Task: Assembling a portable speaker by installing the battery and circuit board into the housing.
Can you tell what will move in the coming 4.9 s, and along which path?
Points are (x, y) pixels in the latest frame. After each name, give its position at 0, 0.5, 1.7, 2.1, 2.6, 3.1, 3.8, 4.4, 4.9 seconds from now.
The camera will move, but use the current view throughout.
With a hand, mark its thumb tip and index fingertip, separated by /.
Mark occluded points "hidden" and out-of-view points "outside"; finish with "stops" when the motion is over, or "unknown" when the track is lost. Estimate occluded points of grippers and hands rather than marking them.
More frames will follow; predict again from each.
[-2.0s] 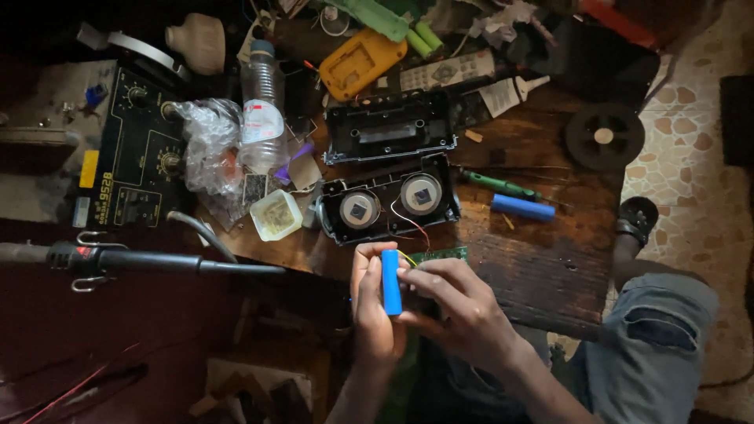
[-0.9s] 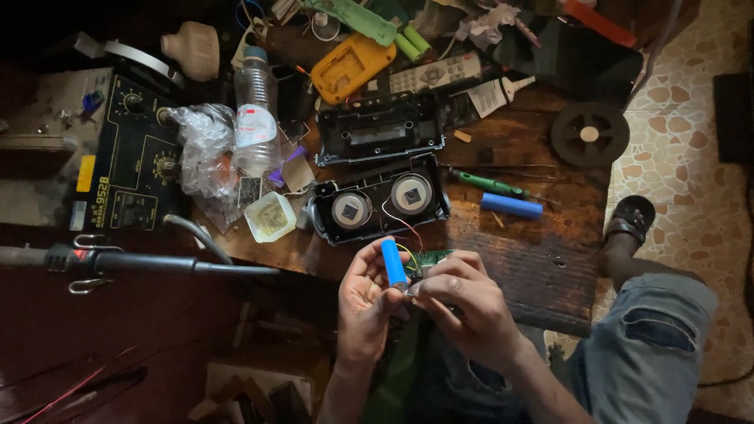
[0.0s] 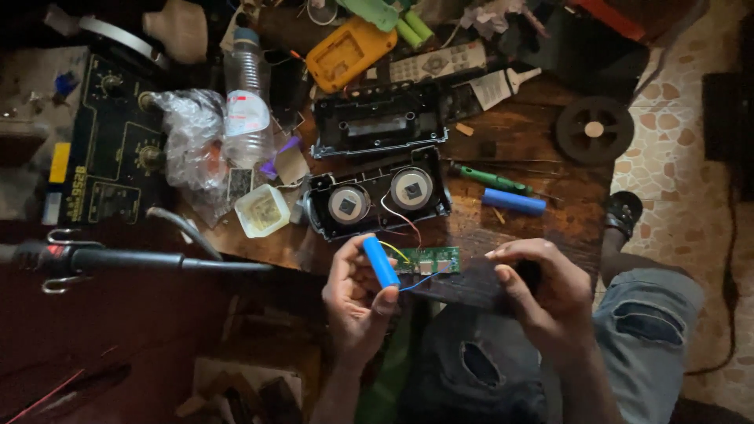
blue cylindrical battery: (381, 263) (388, 278) (363, 268) (361, 273) (368, 280) (367, 283) (369, 290) stops
green circuit board: (429, 260) (421, 260) (415, 269) (412, 270) (417, 276) (419, 282) (422, 277) (420, 279) (417, 282)
left hand: (393, 288)/(369, 238) (407, 309)/(373, 249) (364, 297)/(363, 244) (359, 305)/(363, 245) (375, 314)/(364, 250) (369, 322)/(366, 252) (379, 328)/(363, 257) (388, 327)/(362, 258) (377, 330)/(364, 260)
right hand: (502, 266)/(499, 259) (447, 290)/(457, 230) (414, 290)/(410, 251) (399, 293)/(410, 249) (397, 292)/(415, 260) (406, 301)/(422, 261) (406, 302)/(435, 252) (400, 300)/(428, 255) (401, 307)/(423, 256)

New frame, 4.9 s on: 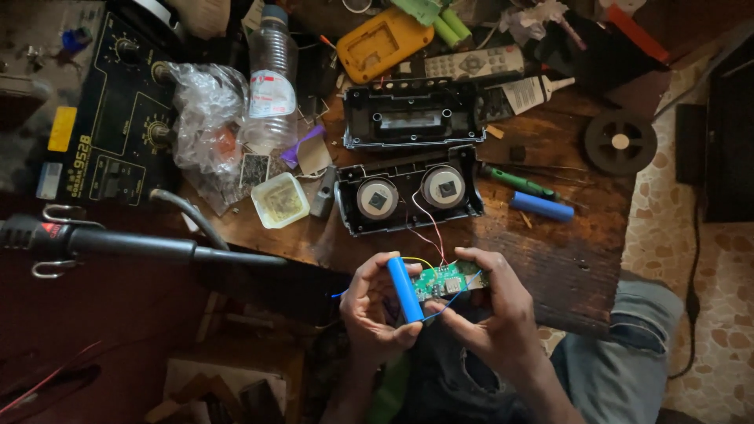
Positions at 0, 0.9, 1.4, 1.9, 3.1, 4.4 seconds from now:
blue cylindrical battery: (404, 290) (397, 280) (393, 281) (388, 276) outside hidden
green circuit board: (450, 280) (444, 279) (438, 282) (436, 287) outside hidden
black housing with two speakers: (409, 192) (409, 192) (409, 192) (409, 197) outside hidden
left hand: (421, 328)/(396, 256) (413, 314)/(385, 251) (409, 314)/(381, 251) (404, 309)/(378, 249) outside unknown
right hand: (432, 306)/(457, 254) (464, 302)/(478, 227) (483, 227)/(468, 143) (483, 222)/(448, 146) outside unknown

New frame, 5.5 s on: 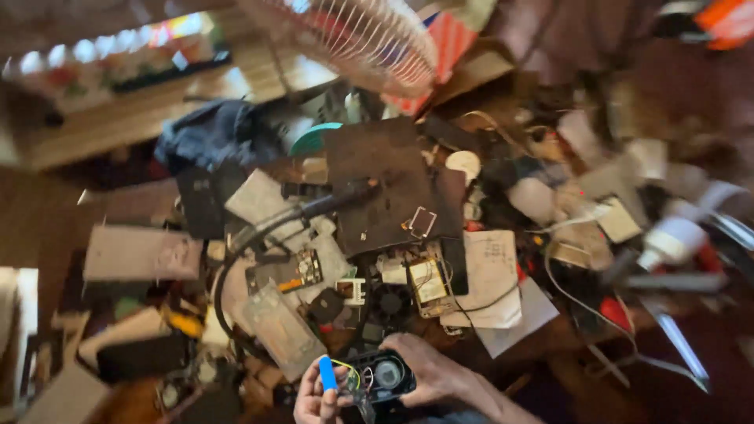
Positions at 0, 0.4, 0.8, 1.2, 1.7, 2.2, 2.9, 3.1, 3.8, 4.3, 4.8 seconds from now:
blue cylindrical battery: (329, 375) (332, 360) (348, 390) (337, 392) (342, 408) (338, 411) (342, 414) (345, 418) outside outside outside
green circuit board: (357, 395) (364, 364) (377, 381) (371, 380) (375, 396) (370, 397) (370, 398) (373, 402) (379, 408) (379, 416) (386, 409)
black housing with two speakers: (371, 376) (375, 347) (376, 367) stops
black charging cable: (485, 305) (485, 305) (485, 305) (485, 305) (485, 305) (475, 298) (473, 286) (475, 288) (474, 366) (470, 374) (473, 378)
left hand: (333, 383)/(322, 356) (346, 385)/(324, 358) (368, 410)/(330, 378) (353, 387)/(325, 392) (363, 407)/(321, 407) (358, 410)/(321, 410) (358, 415)/(324, 416) (361, 420)/(327, 416) outside outside outside/(357, 419)
right hand: (398, 391)/(382, 348) (409, 366)/(383, 333) (442, 397)/(428, 365) unknown

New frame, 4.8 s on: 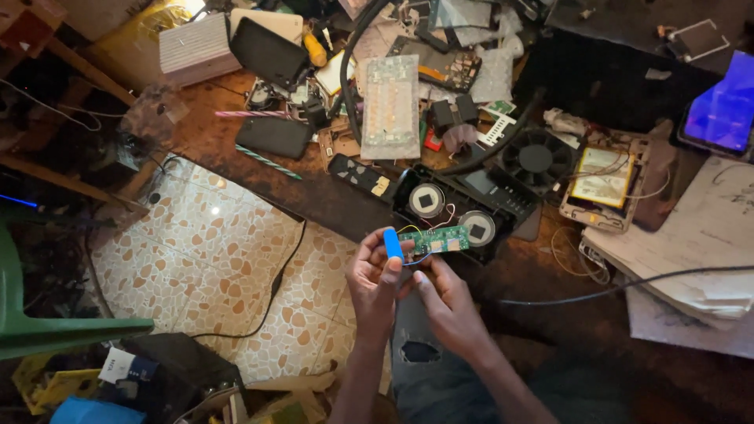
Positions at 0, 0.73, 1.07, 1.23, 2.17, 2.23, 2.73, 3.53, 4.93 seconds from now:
blue cylindrical battery: (392, 245) (407, 252) (413, 256) (409, 250) (412, 260) (413, 264) (424, 273) (453, 287) (442, 292)
green circuit board: (435, 240) (443, 236) (448, 233) (448, 238) (456, 251) (459, 256) (472, 266) (482, 272) (483, 282)
black charging cable: (595, 296) (603, 294) (605, 292) (638, 295) stops
left hand: (398, 260)/(390, 233) (421, 271)/(398, 236) (428, 276)/(403, 240) (421, 268)/(399, 235) (419, 280)/(405, 239) (422, 283)/(407, 241) (436, 297)/(414, 253) (470, 317)/(438, 260) (452, 321)/(428, 264)
right hand: (415, 273)/(404, 267) (425, 271)/(419, 273) (426, 268)/(425, 275) (445, 309)/(444, 292) (589, 394)/(586, 412) (587, 401)/(583, 401) (488, 306)/(531, 260) (474, 290)/(503, 249) (488, 299)/(493, 271)

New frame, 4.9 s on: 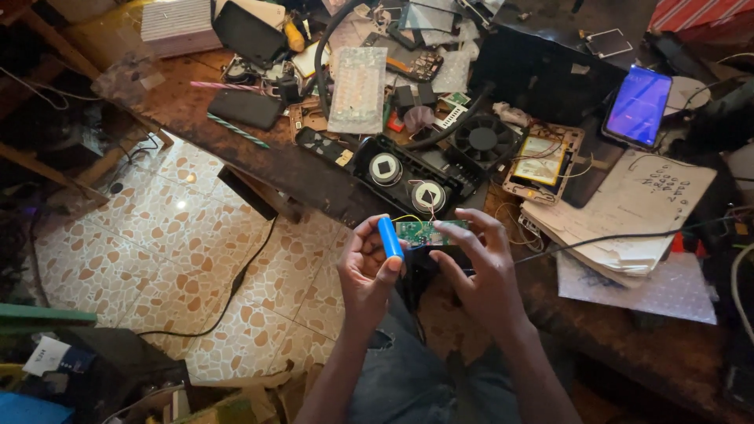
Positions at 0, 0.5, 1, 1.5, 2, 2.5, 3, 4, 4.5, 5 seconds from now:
blue cylindrical battery: (390, 239) (396, 238) (395, 237) (399, 240) (403, 245) (411, 251) (407, 254) (407, 242) (410, 242) (412, 245)
left hand: (396, 261)/(380, 218) (401, 257)/(385, 216) (396, 260)/(390, 221) (400, 260)/(394, 221) (414, 271)/(396, 224) (425, 275)/(394, 224) (420, 282)/(395, 230) (411, 263)/(399, 224) (415, 268)/(405, 225) (418, 267)/(405, 227)
right hand: (433, 252)/(438, 222) (432, 247)/(430, 239) (428, 260)/(429, 253) (424, 263)/(424, 257) (445, 246)/(445, 208) (422, 245)/(428, 220) (421, 249)/(430, 228) (438, 255)/(441, 256) stops

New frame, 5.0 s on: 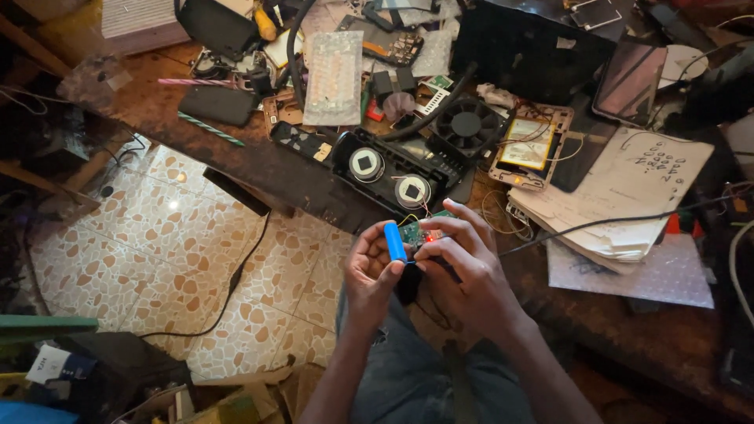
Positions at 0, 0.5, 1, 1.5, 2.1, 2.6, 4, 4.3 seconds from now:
blue cylindrical battery: (395, 244) (397, 246) (402, 255) (424, 253) (470, 251) (459, 238) stops
green circuit board: (424, 232) (421, 232) (427, 235) (450, 233) (493, 226) (490, 219) stops
black housing with two speakers: (389, 177) (389, 177) (390, 182) (406, 188) (428, 204) (424, 190) stops
left hand: (400, 267)/(388, 224) (410, 274)/(385, 225) (420, 283)/(383, 225) (444, 284)/(409, 225) (484, 280)/(458, 222) (469, 271)/(451, 214) stops
right hand: (417, 260)/(421, 253) (415, 238)/(408, 215) (412, 246)/(409, 209) (442, 248)/(435, 191) (474, 238)/(463, 189) (495, 251)/(494, 226) (479, 267)/(479, 256) (501, 235)/(503, 199)

